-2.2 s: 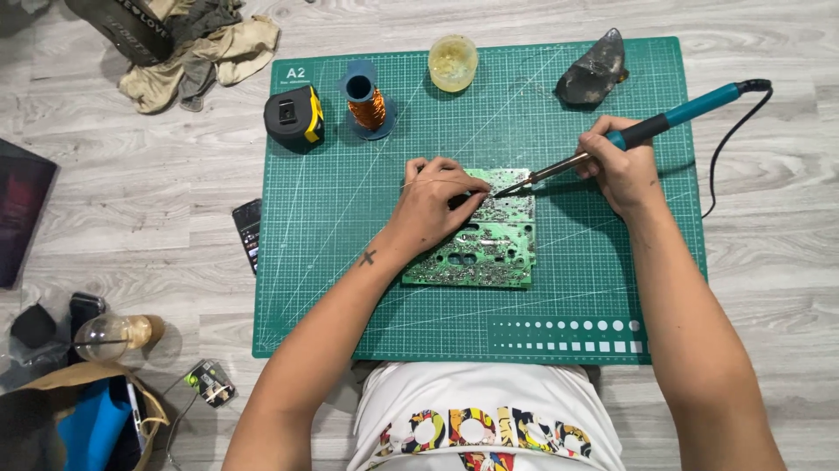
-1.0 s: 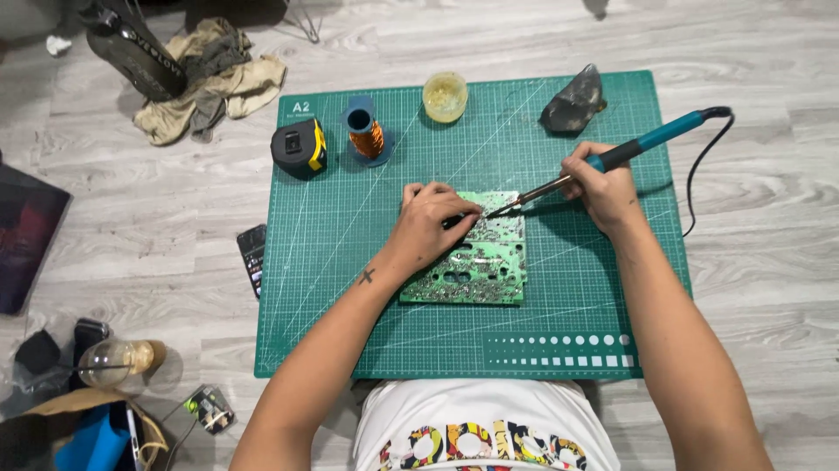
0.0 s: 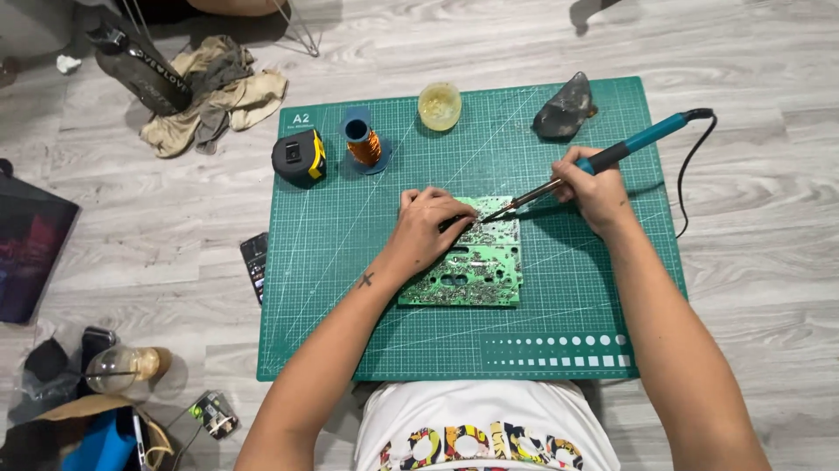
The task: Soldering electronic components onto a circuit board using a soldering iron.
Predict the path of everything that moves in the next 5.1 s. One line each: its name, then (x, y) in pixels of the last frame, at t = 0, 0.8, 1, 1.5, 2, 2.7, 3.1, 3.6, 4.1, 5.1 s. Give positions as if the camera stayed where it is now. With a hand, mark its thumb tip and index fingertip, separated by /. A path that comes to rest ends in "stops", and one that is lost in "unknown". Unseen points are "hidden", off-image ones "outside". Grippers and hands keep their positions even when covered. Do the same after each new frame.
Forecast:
right hand: (550, 162)/(557, 174) (555, 161)/(562, 172) (556, 161)/(562, 172) (554, 161)/(561, 174) (555, 162)/(561, 175) (564, 153)/(570, 166) (560, 154)/(565, 170) (562, 155)/(568, 169) (547, 168)/(556, 181) (551, 168)/(560, 180)

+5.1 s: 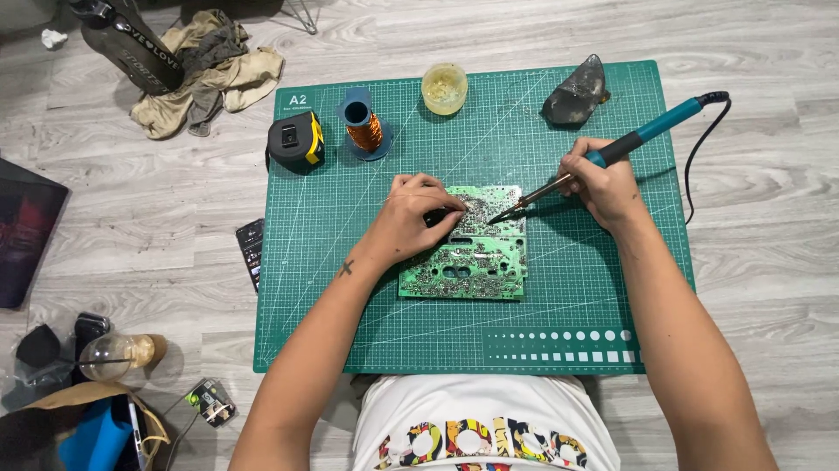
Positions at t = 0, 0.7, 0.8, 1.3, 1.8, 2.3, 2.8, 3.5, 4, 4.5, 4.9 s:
teal and black soldering iron: (599, 157) (597, 158) (597, 158) (597, 158) (598, 158) (598, 158) (596, 150) (566, 140) stops
thin piece of wire: (442, 201) (458, 225) (460, 225) (461, 227) (461, 228) (462, 227) (446, 205) (433, 179) (456, 207) (441, 230) (440, 235)
left hand: (459, 216)/(464, 210) (476, 245)/(481, 240) (477, 245)/(482, 242) (475, 245)/(484, 241) (473, 244)/(484, 245) (475, 243)/(484, 243) (465, 220)/(468, 215) (440, 182)/(445, 182) (459, 205)/(462, 197) (466, 228)/(469, 219) (466, 233)/(463, 231)
right hand: (560, 159)/(570, 171) (558, 160)/(568, 173) (559, 159)/(568, 173) (559, 159)/(567, 173) (560, 159)/(567, 173) (559, 160)/(568, 174) (555, 149)/(564, 144) (526, 182)/(523, 173) (471, 221)/(469, 219) (472, 225)/(471, 228) (468, 234)/(468, 236)

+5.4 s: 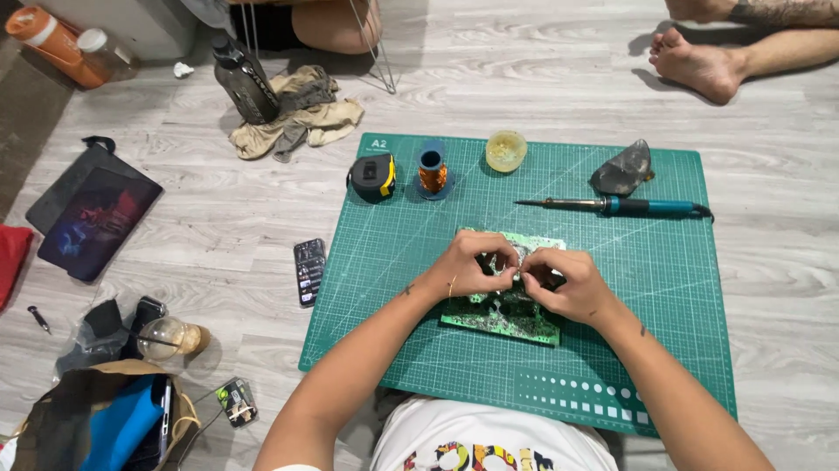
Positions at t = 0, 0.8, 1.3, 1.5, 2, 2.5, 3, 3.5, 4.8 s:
thin piece of wire: (490, 271) (506, 257) (503, 250) (501, 247) (507, 240) (512, 239) (513, 231) (501, 232) (487, 226)
left hand: (520, 269)/(515, 267) (517, 265)/(529, 241) (524, 256)/(529, 251) (524, 250)/(529, 247) (518, 240)/(525, 234) (520, 241)/(523, 235) (509, 230)/(515, 231) (508, 235)/(509, 235) (493, 229)/(500, 225)
right hand: (520, 271)/(521, 273) (525, 265)/(527, 262) (529, 262)/(532, 263) (535, 256)/(533, 258) (535, 255)/(535, 257) (533, 249)/(533, 249) (539, 237)/(535, 231) (571, 230)/(568, 217) (604, 220)/(612, 196)

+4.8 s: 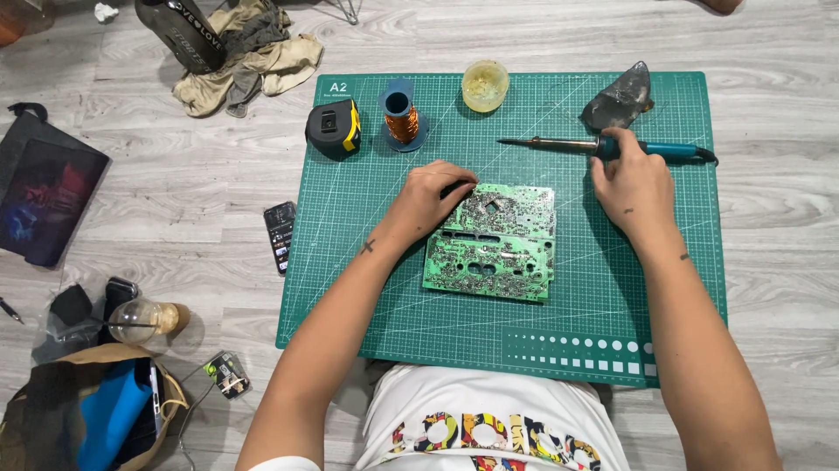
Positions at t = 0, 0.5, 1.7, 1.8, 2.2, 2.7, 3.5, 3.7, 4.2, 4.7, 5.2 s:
teal and black soldering iron: (607, 148) (605, 150) (640, 156) (630, 161) (598, 169) (598, 172) (610, 168) stops
left hand: (472, 185)/(480, 180) (472, 188)/(480, 181) (459, 187)/(463, 185) (461, 189)/(464, 186) (458, 191)/(462, 190) (461, 192)/(463, 191) (481, 190)/(484, 188) stops
right hand: (597, 165)/(607, 135) (601, 163)/(607, 140) (653, 141)/(633, 139) (637, 153)/(613, 151) (584, 166)/(572, 157) (581, 165)/(574, 165) (594, 158)/(585, 170) (592, 158)/(585, 170) (596, 156)/(587, 169) (590, 157)/(581, 170) (590, 158)/(579, 169)

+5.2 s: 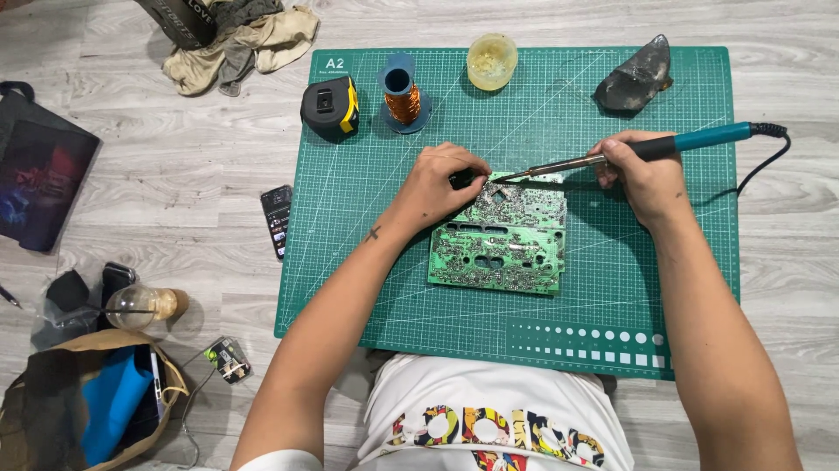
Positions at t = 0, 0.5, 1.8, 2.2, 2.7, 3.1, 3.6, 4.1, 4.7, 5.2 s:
left hand: (484, 179)/(487, 177) (484, 178)/(488, 176) (482, 179)/(486, 177) (475, 186)/(466, 165) (242, 198)/(221, 191) (268, 245)/(247, 229) (268, 242)/(262, 230) (272, 248)/(262, 229) (268, 242)/(262, 231) (267, 232)/(261, 233)
right hand: (602, 140)/(591, 153) (601, 142)/(591, 154) (599, 144)/(592, 157) (600, 138)/(607, 145) stops

